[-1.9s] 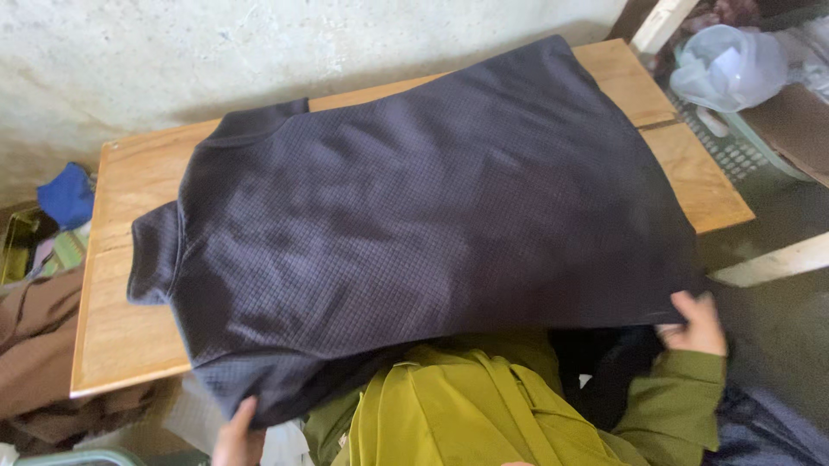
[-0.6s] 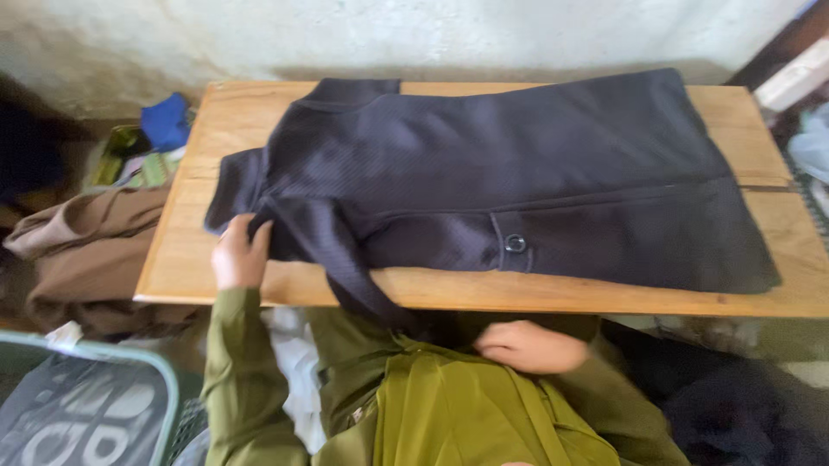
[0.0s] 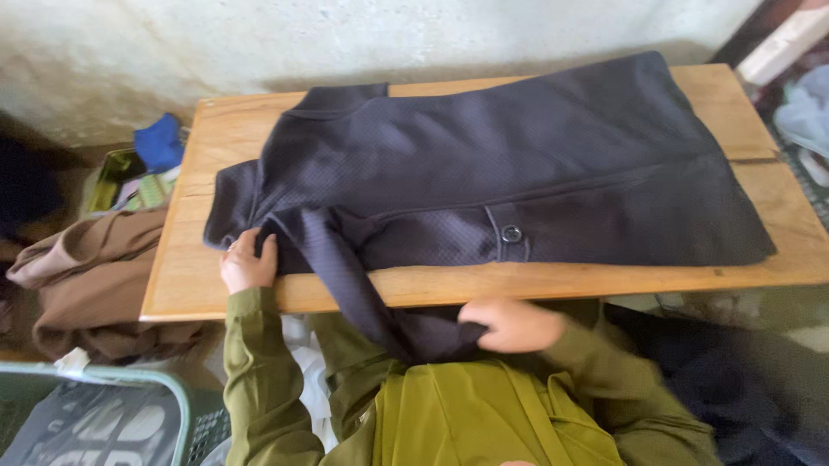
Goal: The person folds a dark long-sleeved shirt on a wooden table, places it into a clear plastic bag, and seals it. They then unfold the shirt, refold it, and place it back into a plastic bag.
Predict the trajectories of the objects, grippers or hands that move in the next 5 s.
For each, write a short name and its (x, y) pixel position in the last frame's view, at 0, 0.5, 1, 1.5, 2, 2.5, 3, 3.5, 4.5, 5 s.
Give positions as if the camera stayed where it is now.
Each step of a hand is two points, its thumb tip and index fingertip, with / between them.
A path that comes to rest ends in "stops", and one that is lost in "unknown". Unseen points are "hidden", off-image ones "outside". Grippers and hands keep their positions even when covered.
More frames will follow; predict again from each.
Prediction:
dark long-sleeved shirt: (479, 181) (479, 176) (482, 176) (469, 175) (494, 179) (490, 188) (467, 168) (474, 151) (470, 198) (463, 197)
left hand: (272, 235)/(258, 230) (263, 236)/(257, 230) (263, 238)/(258, 231) (265, 235)/(256, 231) (270, 244)/(267, 235) (293, 227)/(296, 209) (398, 218)/(372, 185) (329, 173)/(315, 179) (271, 163)/(270, 153) (259, 162)/(263, 146)
right hand: (479, 339)/(462, 328) (597, 211)/(582, 195) (606, 188)/(605, 178) (615, 188)/(616, 167) (636, 164)/(650, 134) (682, 168)/(718, 145) (372, 171)/(367, 168) (371, 115)/(377, 115) (713, 197)/(714, 180) (554, 142)/(553, 123)

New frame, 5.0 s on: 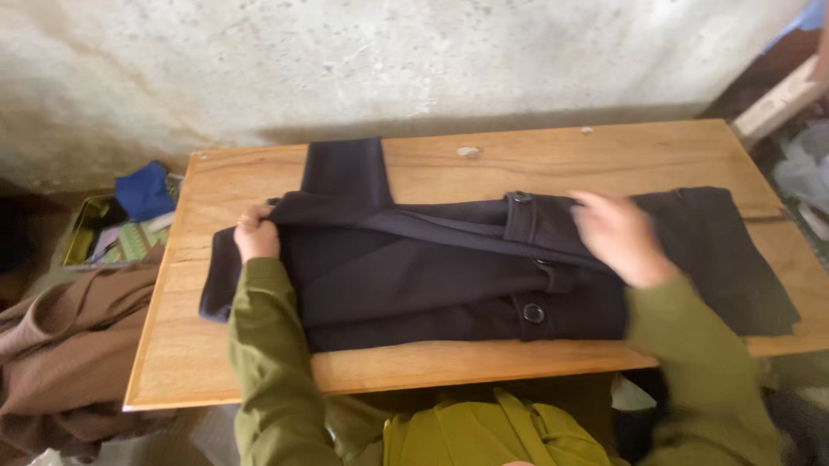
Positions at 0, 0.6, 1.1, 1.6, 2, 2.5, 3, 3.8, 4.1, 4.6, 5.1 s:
dark long-sleeved shirt: (486, 269) (481, 273) (483, 270) (485, 261) (482, 273) (502, 265) (500, 278) (518, 257) (519, 266) (499, 272) (509, 267)
left hand: (267, 225)/(272, 209) (272, 215)/(279, 212) (279, 217)/(286, 218) (280, 224)/(291, 224) (301, 212)/(285, 222) (306, 219)/(284, 227) (576, 264)/(586, 230) (632, 252)/(647, 240) (645, 281)/(639, 266) (630, 267)/(617, 226) (601, 293)/(601, 269)
right hand: (583, 217)/(581, 197) (358, 251)/(359, 246) (420, 208)/(417, 199) (446, 136)/(435, 125) (598, 214)/(607, 193) (642, 213)/(653, 211) (698, 200)/(705, 201) (784, 278)/(773, 266) (791, 276)/(786, 267) (737, 197)/(752, 191) (784, 244)/(791, 220)

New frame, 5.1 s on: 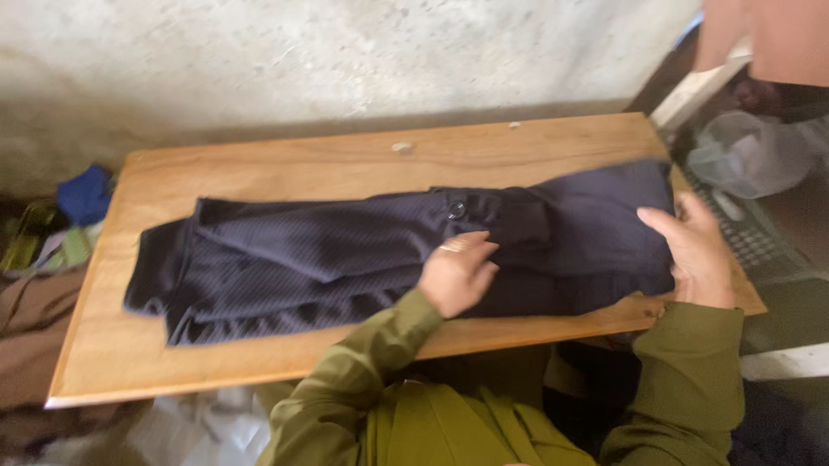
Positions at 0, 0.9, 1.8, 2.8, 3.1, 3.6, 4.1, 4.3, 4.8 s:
dark long-sleeved shirt: (414, 252) (338, 270) (224, 266) (434, 256) (446, 257) (453, 248) (447, 249) (445, 254) (443, 258)
left hand: (490, 268)/(490, 246) (383, 254)/(354, 224) (344, 321)/(340, 314) (363, 220)/(366, 208) (374, 207)/(364, 192) (387, 197)/(387, 170) (424, 233)/(405, 198) (411, 203)/(393, 184) (377, 216)/(384, 197)
right hand: (637, 209)/(645, 188) (482, 214)/(488, 198) (288, 243)/(293, 234) (463, 294)/(453, 274) (501, 197)/(503, 206) (504, 170)/(512, 152) (460, 176)/(469, 165) (424, 211)/(424, 202) (420, 201)/(427, 177)

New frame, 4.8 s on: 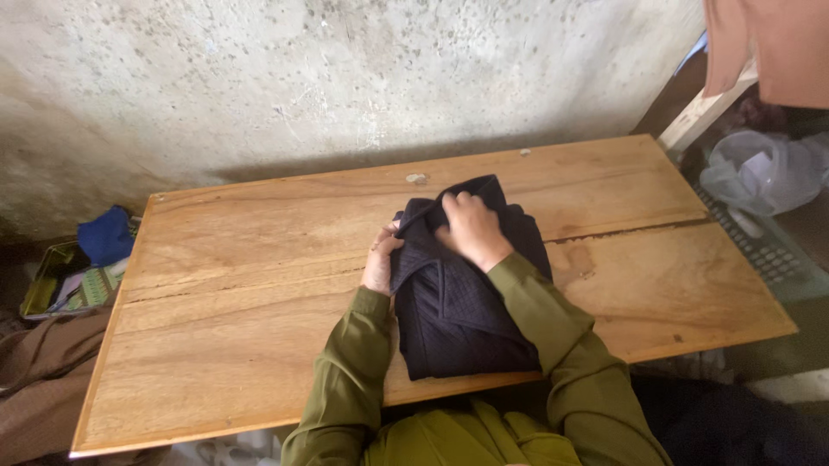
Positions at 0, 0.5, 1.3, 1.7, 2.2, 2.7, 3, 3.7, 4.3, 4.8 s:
left hand: (399, 241)/(406, 221) (409, 210)/(391, 181) (392, 185)/(394, 184) (409, 180)/(404, 176) (484, 232)/(469, 220) (464, 283)/(455, 287) (513, 295)/(491, 265) (469, 234)/(450, 207) (398, 417)/(406, 401) outside
right hand: (442, 226)/(448, 201) (538, 200)/(536, 192) (517, 173)/(511, 167) (505, 179)/(502, 166) (501, 181)/(504, 172) (459, 246)/(443, 230) (502, 231)/(504, 225) (468, 226)/(482, 190) (472, 258)/(474, 223) (470, 256)/(473, 222)

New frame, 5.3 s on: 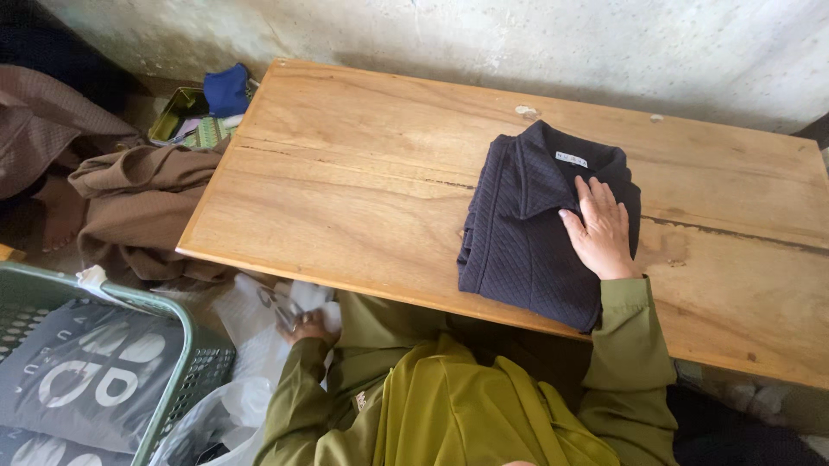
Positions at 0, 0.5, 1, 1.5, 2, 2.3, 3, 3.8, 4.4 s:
dark long-sleeved shirt: (549, 227) (549, 227) (549, 227) (510, 238) (488, 243) (495, 249) (512, 258) (500, 245) (500, 241)
crumpled clear plastic bag: (215, 425) (196, 459) (193, 462) (216, 457) (227, 455) outside hidden hidden hidden
black hang tag with string: hidden hidden hidden hidden hidden (302, 323) (479, 236) (480, 211) (482, 209)
left hand: (340, 328)/(319, 304) (288, 405)/(282, 407) (236, 420)/(232, 424) (219, 420)/(204, 419) (204, 432)/(189, 428) (308, 344)/(305, 315) (496, 221)/(502, 196) (503, 174)/(507, 159) (512, 163)/(508, 159)
right hand: (563, 213)/(582, 180) (559, 211)/(575, 178) (560, 213)/(579, 180) (519, 230)/(533, 191) (494, 231)/(505, 194) (484, 250)/(496, 200) (633, 204)/(626, 207) (525, 164)/(520, 165) (523, 165)/(521, 165)

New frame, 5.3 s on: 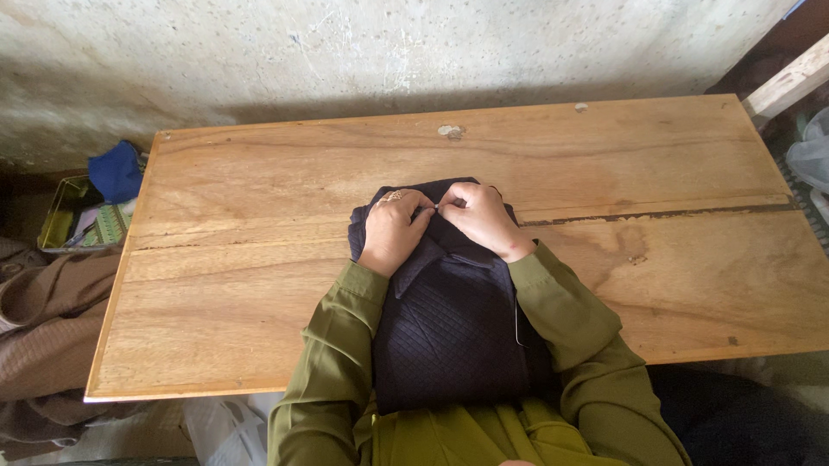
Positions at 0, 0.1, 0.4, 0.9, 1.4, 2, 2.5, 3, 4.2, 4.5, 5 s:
right hand: (442, 208)/(442, 208) (442, 208)/(442, 209) (445, 206)/(444, 206) (442, 206)/(442, 206) (439, 212)/(439, 207) (441, 213)/(441, 209) (484, 205)/(482, 207) (494, 234)/(498, 228) (441, 198)/(435, 197) (439, 199)/(431, 198) (437, 209)/(432, 208)

